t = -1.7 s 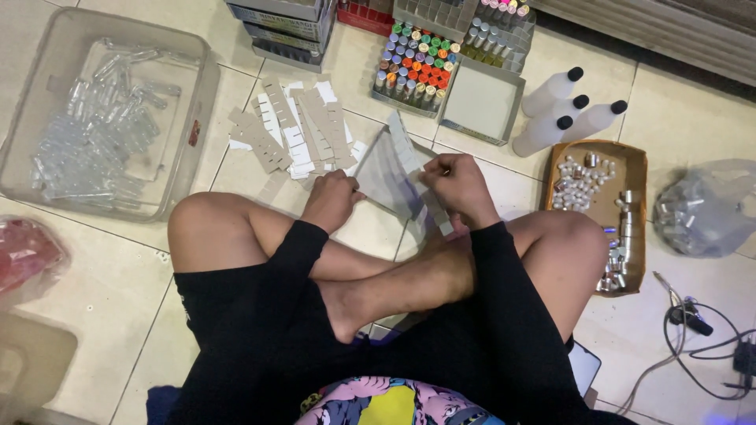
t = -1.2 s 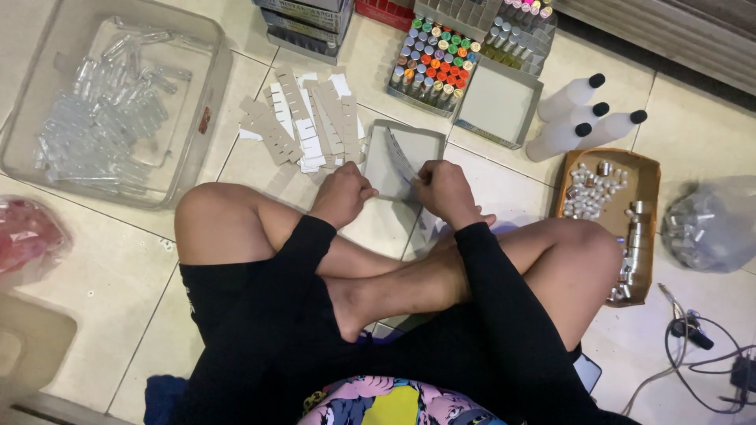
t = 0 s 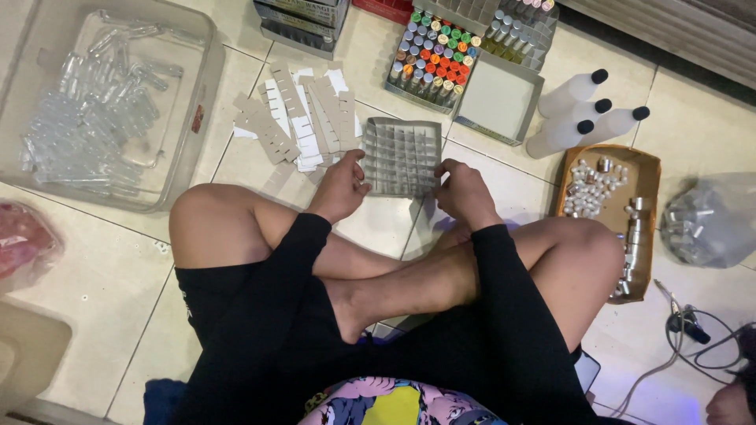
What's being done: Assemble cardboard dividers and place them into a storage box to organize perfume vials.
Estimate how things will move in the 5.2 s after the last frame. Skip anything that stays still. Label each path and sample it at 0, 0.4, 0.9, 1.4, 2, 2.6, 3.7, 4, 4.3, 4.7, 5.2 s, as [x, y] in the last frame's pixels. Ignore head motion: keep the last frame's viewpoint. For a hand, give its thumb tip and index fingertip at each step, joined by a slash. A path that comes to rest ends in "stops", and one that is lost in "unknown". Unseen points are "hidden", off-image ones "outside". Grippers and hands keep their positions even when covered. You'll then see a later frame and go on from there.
cardboard divider grid: [402, 158] [402, 159] [402, 160] [404, 162] [404, 162] [385, 116] outside outside stops
shallow gray square box: [402, 161] [402, 161] [402, 162] [405, 164] [405, 165] [386, 120] outside outside stops
shallow gray square box: [499, 97] [499, 97] [499, 97] [499, 97] [499, 97] [499, 97] [499, 97] [499, 97] [499, 97] [514, 107] [507, 152]
left hand: [366, 186]/[362, 157] [369, 187]/[364, 149] [379, 182]/[369, 147] [382, 172]/[368, 135] [380, 172]/[365, 150] [340, 126]/[334, 106] outside outside [248, 23]/[248, 13] [335, 156]/[339, 148] [348, 168]/[353, 160]
right hand: [440, 193]/[438, 178] [435, 192]/[437, 169] [439, 183]/[439, 176] [447, 183]/[447, 174] [432, 183]/[439, 182] [427, 150]/[428, 141] outside outside [458, 67]/[460, 58] [500, 148]/[503, 138] [494, 188]/[491, 188]

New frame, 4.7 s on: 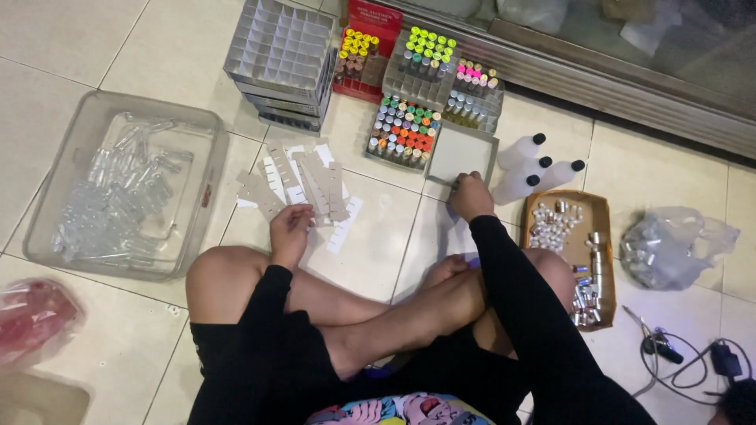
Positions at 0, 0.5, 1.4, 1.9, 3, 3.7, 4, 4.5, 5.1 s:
shallow gray square box: [461, 158] [446, 204] [336, 232] stops
slotted cardboard strip: hidden hidden [324, 173] [335, 163] [333, 189] [333, 202] [339, 202] [335, 199] [331, 186]
left hand: [307, 213]/[310, 206] [320, 222]/[324, 214] [280, 213]/[280, 206] [290, 214]/[290, 207] [300, 199]/[307, 202] [286, 188]/[300, 200] [285, 189]/[301, 200] [288, 188]/[304, 198] [292, 189]/[306, 197]
right hand: [457, 193]/[460, 183] [451, 230]/[449, 230] [322, 193]/[339, 181] [340, 183]/[344, 179] [332, 210]/[337, 199] [346, 213]/[348, 207] [344, 218]/[356, 207] [343, 217]/[354, 205] [341, 206]/[347, 196]

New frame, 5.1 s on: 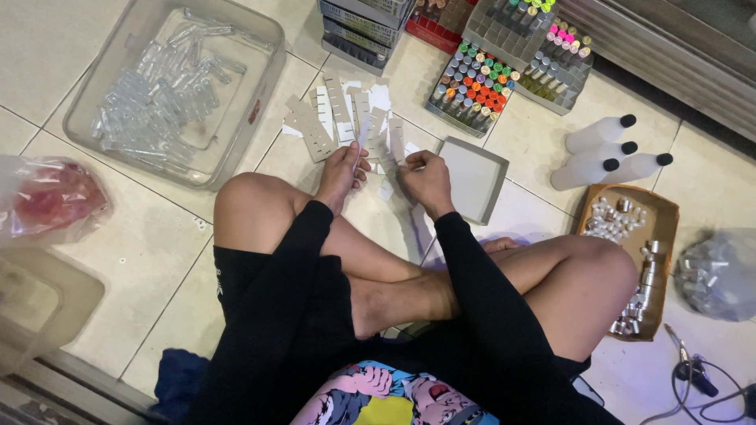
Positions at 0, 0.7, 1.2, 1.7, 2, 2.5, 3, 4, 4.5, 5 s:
slotted cardboard divider strips: [361, 137] [359, 160] [355, 177] [360, 183] [348, 170] [349, 168] [382, 91] [405, 120] [371, 80] [369, 100]
slotted cardboard strip: [395, 148] [395, 141] [380, 163] [380, 158] [364, 137] [368, 135] [399, 54] [426, 91] [387, 45] [376, 67]
slotted cardboard strip: hidden hidden hidden hidden [398, 146] [411, 137] [427, 43] [434, 101] [396, 62] [387, 81]
slotted cardboard strip: hidden hidden hidden hidden hidden hidden hidden hidden [399, 126] [395, 141]
left hand: [355, 141]/[366, 154] [368, 147]/[377, 149] [362, 139]/[369, 148] [360, 137]/[363, 145] [325, 129]/[331, 135] [325, 126]/[333, 134] [360, 25]/[368, 41] [396, 61]/[401, 70] [346, 20]/[348, 28] [345, 45]/[344, 56]
right hand: [401, 170]/[407, 162] [407, 153]/[408, 145] [390, 167]/[383, 159] [387, 161]/[386, 153] [398, 167]/[404, 161] [416, 158]/[414, 155] [455, 64]/[445, 40] [435, 114]/[426, 103] [469, 84]/[470, 71] [387, 152]/[395, 138]

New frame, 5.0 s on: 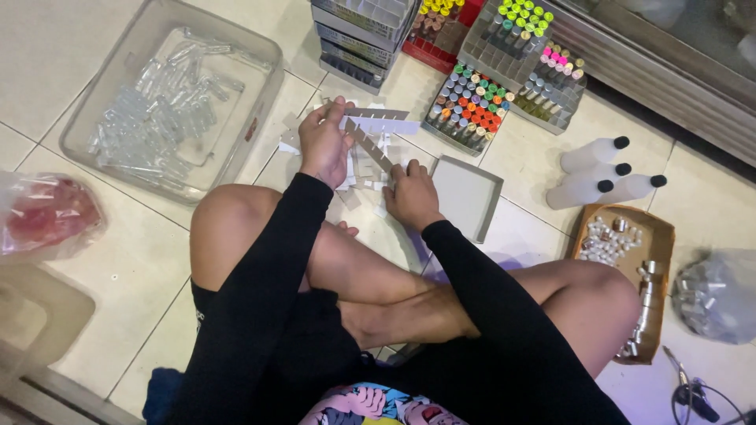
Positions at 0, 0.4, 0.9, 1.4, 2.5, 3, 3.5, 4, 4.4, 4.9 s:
slotted cardboard divider strips: [370, 145] [368, 151] [368, 154] [380, 157] [388, 146] [389, 152] [390, 160] [390, 160] [377, 147] [366, 144]
slotted cardboard strip: [396, 182] [394, 188] [405, 170] [409, 199] [404, 195] [400, 190] [404, 188] hidden hidden hidden
left hand: [345, 94]/[344, 101] [345, 101]/[343, 108] [346, 109]/[344, 116] [372, 105]/[367, 111] [384, 124]/[376, 114] [397, 130]/[391, 115] [395, 128]/[391, 122] [406, 127]/[401, 118] [383, 130]/[390, 135] [351, 104]/[359, 113]
right hand: [387, 190]/[396, 176] [402, 193]/[407, 174] [410, 184]/[416, 182] [414, 151]/[408, 136] [405, 157]/[395, 153] [403, 155]/[393, 154] [403, 150]/[399, 136] [396, 151]/[403, 128] [374, 176]/[381, 140] [378, 179]/[389, 129]

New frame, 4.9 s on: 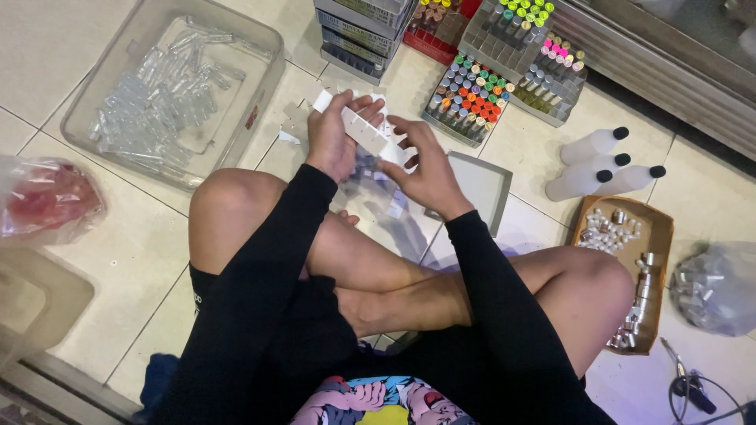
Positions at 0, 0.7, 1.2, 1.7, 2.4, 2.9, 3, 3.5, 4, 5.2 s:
slotted cardboard divider strips: [365, 131] [351, 132] [354, 136] [362, 142] [375, 134] [382, 135] [382, 134] [380, 134] [368, 127] [312, 111]
slotted cardboard strip: hidden [399, 192] [400, 185] [442, 126] [409, 152] [396, 157] [396, 156] [392, 156] hidden hidden
left hand: [350, 91]/[359, 100] [339, 91]/[339, 100] [344, 96]/[334, 105] [359, 101]/[355, 106] [374, 107]/[374, 110] [386, 114]/[386, 117] [387, 114]/[388, 117] [382, 114]/[383, 115] [387, 111]/[379, 104] [293, 74]/[280, 78]
right hand: [377, 165]/[387, 116] [413, 201]/[417, 193] [420, 191]/[416, 188] [446, 146]/[450, 122] [417, 152]/[409, 151] [409, 155]/[405, 152] [407, 156]/[403, 152] [406, 155]/[402, 143] [388, 150]/[384, 142] [370, 162]/[379, 172]

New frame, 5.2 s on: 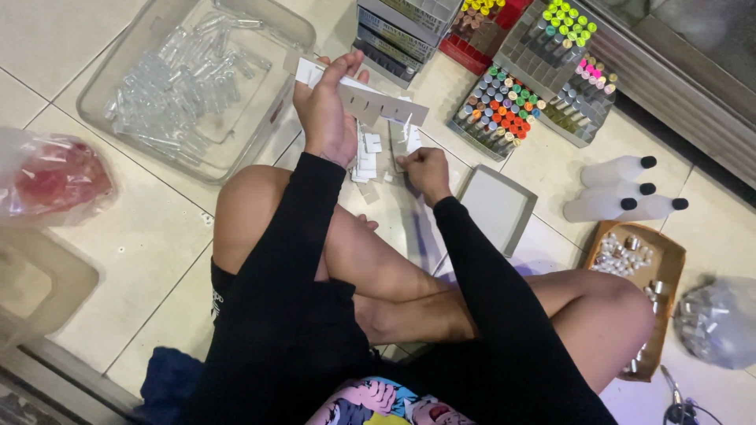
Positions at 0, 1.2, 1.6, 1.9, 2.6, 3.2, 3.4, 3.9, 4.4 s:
slotted cardboard divider strips: [361, 99] [414, 137] [417, 135] stops
slotted cardboard strip: [397, 148] [454, 162] [441, 166] [438, 167] [439, 179] [438, 178] [439, 179] hidden hidden
left hand: [347, 59]/[332, 62] [425, 114]/[417, 110] [433, 120]/[426, 116] [432, 119]/[424, 117] [429, 119]/[423, 118] [436, 115]/[422, 114] [433, 123]/[418, 111] [439, 128]/[414, 108] [433, 124]/[415, 107]
right hand: [398, 157]/[407, 168] [457, 159]/[456, 130] [444, 158]/[453, 143] [442, 160]/[451, 146] [444, 161]/[444, 152] [443, 165]/[435, 156] [446, 161]/[437, 151] [435, 179]/[430, 152] [428, 170]/[440, 130]

